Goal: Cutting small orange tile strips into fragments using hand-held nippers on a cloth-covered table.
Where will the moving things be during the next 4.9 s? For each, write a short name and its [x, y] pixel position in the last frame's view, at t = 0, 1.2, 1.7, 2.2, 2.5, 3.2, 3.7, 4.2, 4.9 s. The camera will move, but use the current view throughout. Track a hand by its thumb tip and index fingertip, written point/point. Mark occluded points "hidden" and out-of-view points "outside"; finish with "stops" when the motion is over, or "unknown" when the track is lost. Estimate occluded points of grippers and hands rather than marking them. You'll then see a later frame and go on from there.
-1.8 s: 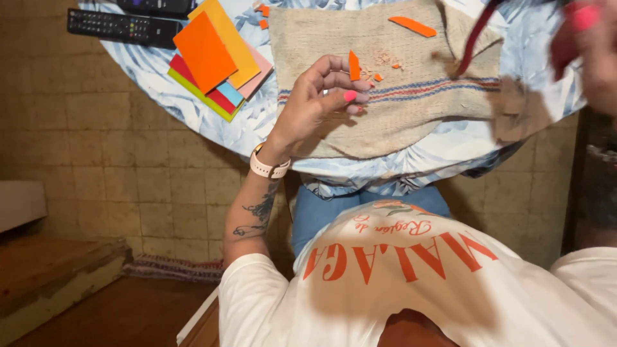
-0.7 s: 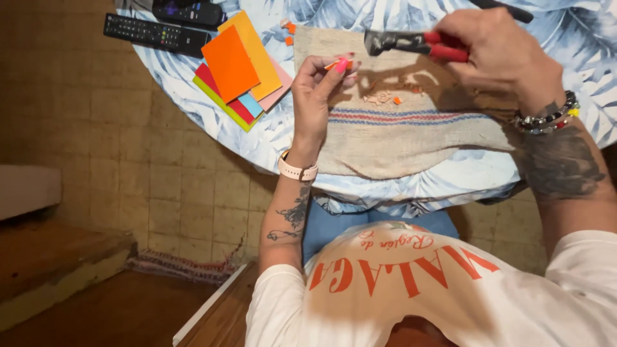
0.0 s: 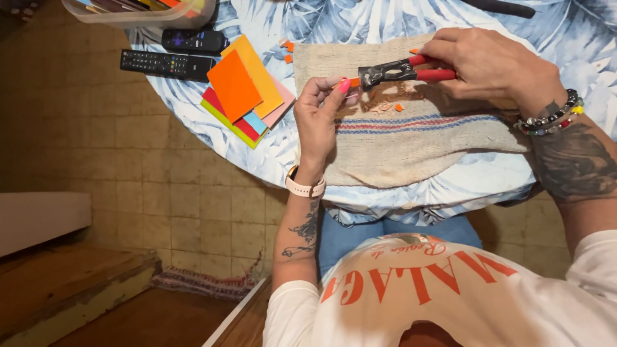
red-handled tile nippers: [405, 71] [403, 75] [402, 71] [410, 55] [408, 61] [404, 77] stops
left hand: [345, 85]/[342, 83] [346, 87]/[342, 88] [342, 87]/[340, 85] [348, 88]/[337, 80] [344, 88]/[339, 71] [351, 93]/[345, 66] [351, 95]/[346, 71] stops
right hand: [441, 81]/[422, 53] [429, 88]/[423, 59] [423, 83]/[418, 58] [440, 72]/[428, 41] [437, 76]/[427, 47] [433, 88]/[420, 60] [432, 91]/[416, 57] [430, 97]/[414, 61] [429, 94]/[422, 68]

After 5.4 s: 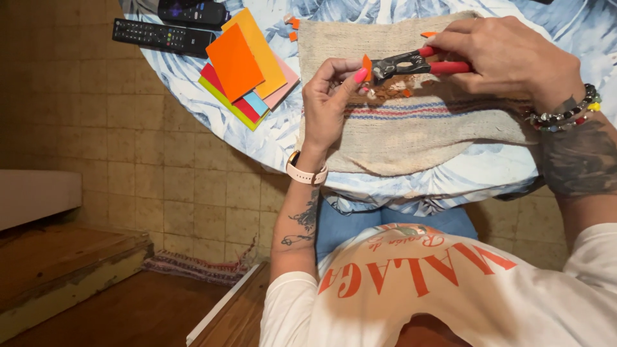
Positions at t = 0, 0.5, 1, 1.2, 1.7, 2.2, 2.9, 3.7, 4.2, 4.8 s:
left hand: [361, 75]/[361, 65] [360, 73]/[360, 64] [343, 66]/[354, 65] [365, 76]/[363, 91] stops
right hand: [441, 85]/[433, 50] [445, 83]/[429, 41] [439, 83]/[436, 54] [438, 87]/[437, 54] [438, 83]/[437, 56] [433, 88]/[442, 62] [446, 77]/[438, 49] [440, 82]/[430, 53] [435, 85]/[432, 57] [441, 84]/[430, 51]

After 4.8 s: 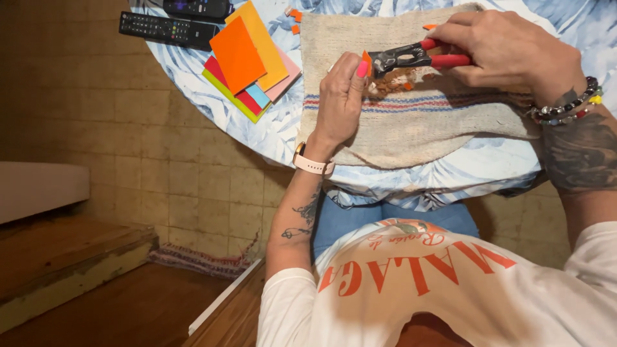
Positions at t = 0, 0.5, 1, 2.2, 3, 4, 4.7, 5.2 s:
red-handled tile nippers: [418, 56] [417, 56] [426, 41] [423, 52] stops
left hand: [361, 66]/[364, 85] [360, 66]/[360, 85] [361, 64]/[361, 81] [364, 65]/[369, 61] [369, 65]/[375, 74] [365, 63]/[374, 73] [365, 66]/[372, 75] [362, 65]/[369, 75]
right hand: [440, 76]/[431, 43] [440, 77]/[431, 43] [448, 55]/[442, 27] [454, 66]/[440, 35] [446, 67]/[444, 44] [450, 70]/[441, 43] [440, 73]/[449, 46] [452, 69]/[439, 39]

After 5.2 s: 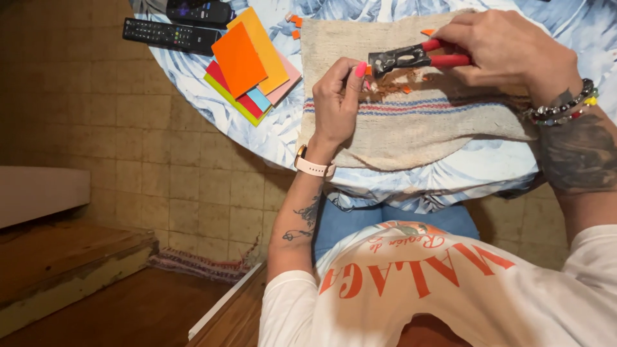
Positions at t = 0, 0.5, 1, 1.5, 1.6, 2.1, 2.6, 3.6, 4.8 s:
red-handled tile nippers: [418, 57] [427, 32] [426, 36] [423, 50] [423, 50] [422, 52] [423, 54] [417, 50] [429, 15]
left hand: [361, 67]/[368, 78] [359, 66]/[380, 72] [364, 72]/[374, 60] [370, 70]/[363, 60] [370, 70]/[363, 60] [366, 71]/[363, 57] [367, 72]/[364, 58] [363, 76]/[367, 42] [375, 83]/[378, 59]
right hand: [449, 71]/[436, 42] [449, 49]/[454, 21] [446, 57]/[452, 24] [453, 64]/[443, 36] [454, 65]/[444, 37] [452, 67]/[442, 39] [454, 68]/[441, 41] [435, 67]/[442, 38] [446, 40]/[450, 21]

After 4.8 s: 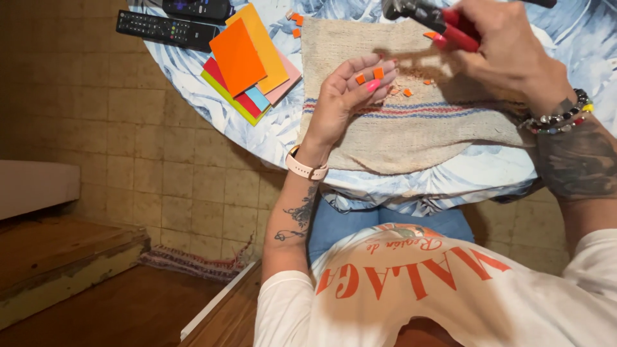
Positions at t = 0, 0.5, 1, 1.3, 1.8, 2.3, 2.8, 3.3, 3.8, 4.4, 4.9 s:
red-handled tile nippers: [432, 19] [407, 85] [401, 91] [418, 70] [431, 45] [431, 33] [425, 52] [425, 55] stops
small orange tile strip: [378, 73] hidden hidden hidden hidden [382, 38] [377, 53] hidden hidden hidden hidden
left hand: [376, 86]/[379, 61] [390, 100]/[404, 84] [400, 120]/[405, 74] [390, 101]/[408, 80] [413, 64]/[424, 59] [380, 31]/[381, 43] [370, 52]/[373, 48] [373, 57]/[376, 52] [374, 58]/[376, 54] [379, 56]/[369, 75] [378, 57]/[370, 75]
right hand: [448, 45]/[452, 26] [410, 102]/[415, 77] [415, 100]/[419, 83] [405, 87]/[415, 65] [414, 70]/[437, 46] [442, 51]/[441, 45] [454, 67]/[444, 45] [449, 70]/[439, 41] [449, 71]/[438, 40] [453, 73]/[442, 48] [450, 71]/[442, 49]

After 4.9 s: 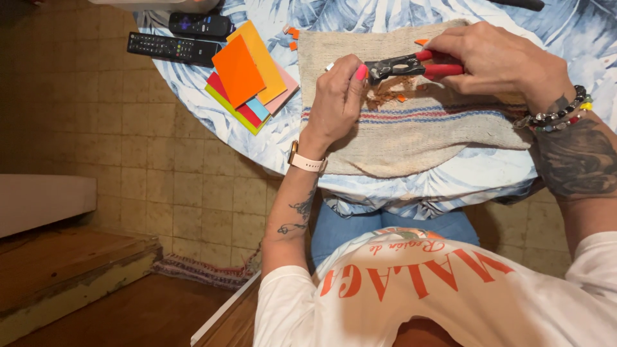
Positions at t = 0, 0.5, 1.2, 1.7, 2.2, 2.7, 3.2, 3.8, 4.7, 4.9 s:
red-handled tile nippers: [414, 66] [414, 65] [414, 65] [413, 65] [413, 64] [413, 64] [413, 62] [412, 65] [419, 75] [421, 78]
small orange tile strip: hidden [366, 72] [367, 73] [365, 73] [366, 72] hidden hidden [363, 70] [371, 90] [374, 91]
left hand: [362, 69]/[358, 85] [359, 69]/[361, 83] [361, 72]/[357, 87] [358, 70]/[356, 86] [359, 69]/[359, 85] [358, 71]/[356, 87] [354, 69]/[359, 84] [357, 67]/[354, 85] [369, 76]/[365, 89] [372, 83]/[365, 94]
right hand: [437, 78]/[430, 57] [441, 79]/[431, 55] [440, 78]/[432, 56] [444, 78]/[424, 47] [443, 78]/[429, 52] [442, 78]/[431, 55] [440, 75]/[429, 51] [437, 78]/[427, 53] [442, 90]/[437, 71] [453, 87]/[439, 66]

